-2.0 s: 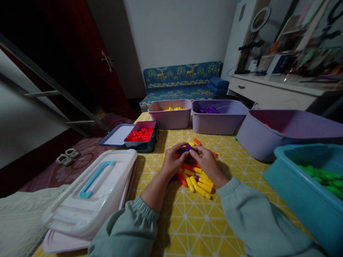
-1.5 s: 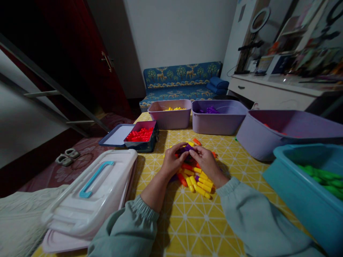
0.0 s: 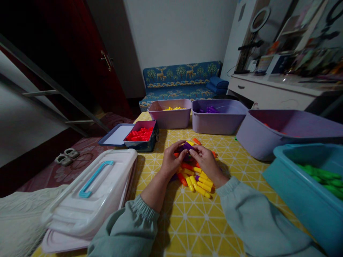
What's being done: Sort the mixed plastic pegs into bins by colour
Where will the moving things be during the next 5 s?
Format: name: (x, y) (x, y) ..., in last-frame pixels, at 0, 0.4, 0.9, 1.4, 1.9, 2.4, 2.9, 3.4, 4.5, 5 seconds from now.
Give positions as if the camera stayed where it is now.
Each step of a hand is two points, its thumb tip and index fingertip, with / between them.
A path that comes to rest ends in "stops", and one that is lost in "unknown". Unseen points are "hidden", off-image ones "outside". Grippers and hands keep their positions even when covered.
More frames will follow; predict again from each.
bunch of purple pegs: (186, 148) (177, 141) (181, 146) (189, 147) (195, 143) hidden hidden hidden hidden hidden
bunch of orange pegs: hidden hidden hidden hidden hidden (196, 142) (198, 146) (190, 146) (202, 154) (272, 114)
bunch of purple pegs: hidden hidden hidden hidden (182, 149) (182, 149) (183, 151) (185, 152) (187, 154) hidden
left hand: (187, 150)/(186, 141) (177, 143)/(174, 136) (175, 143)/(179, 142) (186, 152)/(185, 144) (180, 147)/(181, 142) (180, 149)/(182, 145) (187, 154)/(187, 148) (186, 151)/(185, 140) (186, 150)/(187, 147) (186, 150)/(188, 147)
right hand: (190, 150)/(188, 150) (187, 156)/(186, 141) (188, 156)/(185, 153) (191, 150)/(191, 147) (194, 147)/(193, 143) (206, 115)/(205, 115) (200, 149)/(193, 145) (191, 145)/(193, 143) (203, 157)/(204, 154) (270, 114)/(274, 111)

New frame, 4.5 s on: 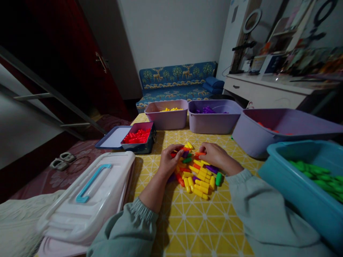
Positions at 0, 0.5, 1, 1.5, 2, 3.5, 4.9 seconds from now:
bunch of orange pegs: (199, 154) (264, 114) hidden hidden hidden hidden hidden
bunch of purple pegs: (185, 154) hidden hidden hidden (184, 151) (182, 149) (188, 147)
right hand: (200, 157)/(201, 154) (262, 113)/(265, 111) (224, 121)/(218, 122) (184, 155)/(183, 151) (185, 155)/(182, 148) (186, 155)/(184, 148) (190, 147)/(189, 140)

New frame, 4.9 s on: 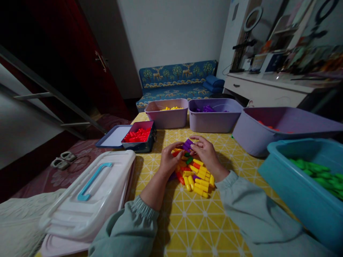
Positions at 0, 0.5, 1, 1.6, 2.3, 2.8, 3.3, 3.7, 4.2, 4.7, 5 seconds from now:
bunch of purple pegs: (188, 146) (196, 136) hidden hidden hidden hidden hidden hidden hidden hidden hidden
heap of mixed pegs: (195, 175) (195, 175) (195, 175) (195, 175) (185, 156) (188, 148) (189, 138) (187, 138) (185, 139) (186, 143) (186, 143)
left hand: (184, 151)/(184, 144) (182, 150)/(183, 146) (181, 150)/(183, 147) (180, 150)/(183, 148) (179, 147)/(182, 146) (189, 164)/(187, 148) (186, 156)/(187, 153) (181, 152)/(185, 148) (180, 149)/(181, 150) (187, 157)/(187, 152) (183, 154)/(185, 148)
right hand: (191, 146)/(189, 138) (199, 135)/(196, 130) (211, 110)/(215, 106) (202, 197)/(190, 171) (189, 165)/(187, 147) (190, 162)/(187, 147) (194, 157)/(189, 148) (192, 155)/(189, 152) (192, 155)/(189, 151) (189, 156)/(187, 151) (192, 155)/(189, 149)

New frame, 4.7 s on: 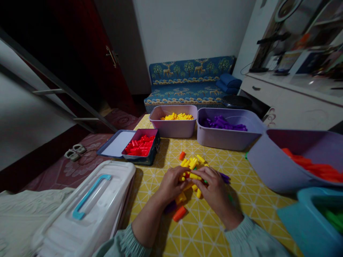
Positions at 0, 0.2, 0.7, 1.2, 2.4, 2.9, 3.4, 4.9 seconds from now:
bunch of yellow pegs: (184, 177) (185, 171) (171, 154) hidden hidden hidden hidden hidden
orange peg: (182, 156) (182, 156) (182, 156) (182, 156) hidden (184, 166) (199, 177) (196, 172)
left hand: (190, 179)/(191, 172) (186, 175)/(188, 167) (175, 144)/(173, 142) (172, 110)/(171, 109) (182, 175)/(187, 173) (188, 167)/(188, 169) (194, 171)/(192, 173) (189, 165)/(189, 162)
right hand: (193, 178)/(191, 172) (196, 177)/(194, 170) (197, 176)/(194, 171) (197, 175)/(194, 172) (197, 176)/(194, 171) (196, 175)/(194, 171) (197, 175)/(197, 173) (199, 172)/(199, 170)

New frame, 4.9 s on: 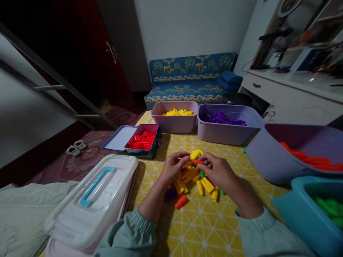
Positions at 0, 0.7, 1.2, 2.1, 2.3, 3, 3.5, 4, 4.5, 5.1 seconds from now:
bunch of yellow pegs: hidden hidden (186, 161) (190, 161) (190, 161) (192, 161) (190, 159) (182, 161) (176, 109) hidden
left hand: (190, 158)/(190, 156) (190, 162)/(191, 154) (188, 165)/(191, 153) (192, 165)/(191, 158) (192, 163)/(187, 160) (192, 162)/(185, 161) (193, 162)/(190, 154) (187, 159)/(186, 158) (177, 113)/(177, 106) (192, 126)/(194, 118)
right hand: (199, 164)/(199, 162) (201, 161)/(201, 148) (194, 170)/(189, 155) (193, 165)/(192, 153) (191, 166)/(189, 155) (199, 158)/(197, 155) (193, 163)/(190, 155) (200, 162)/(197, 158) stops

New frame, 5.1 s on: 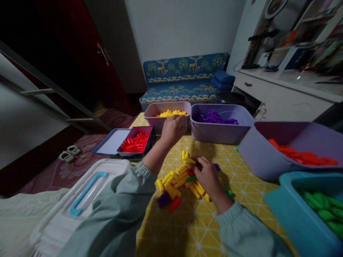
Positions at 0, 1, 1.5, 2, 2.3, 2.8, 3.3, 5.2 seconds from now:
left hand: (185, 127)/(186, 119) (192, 193)/(183, 166) (179, 162)/(180, 163) (181, 163)/(179, 164) (176, 154)/(176, 157) (156, 136)/(156, 139) (173, 135)/(167, 139) unknown

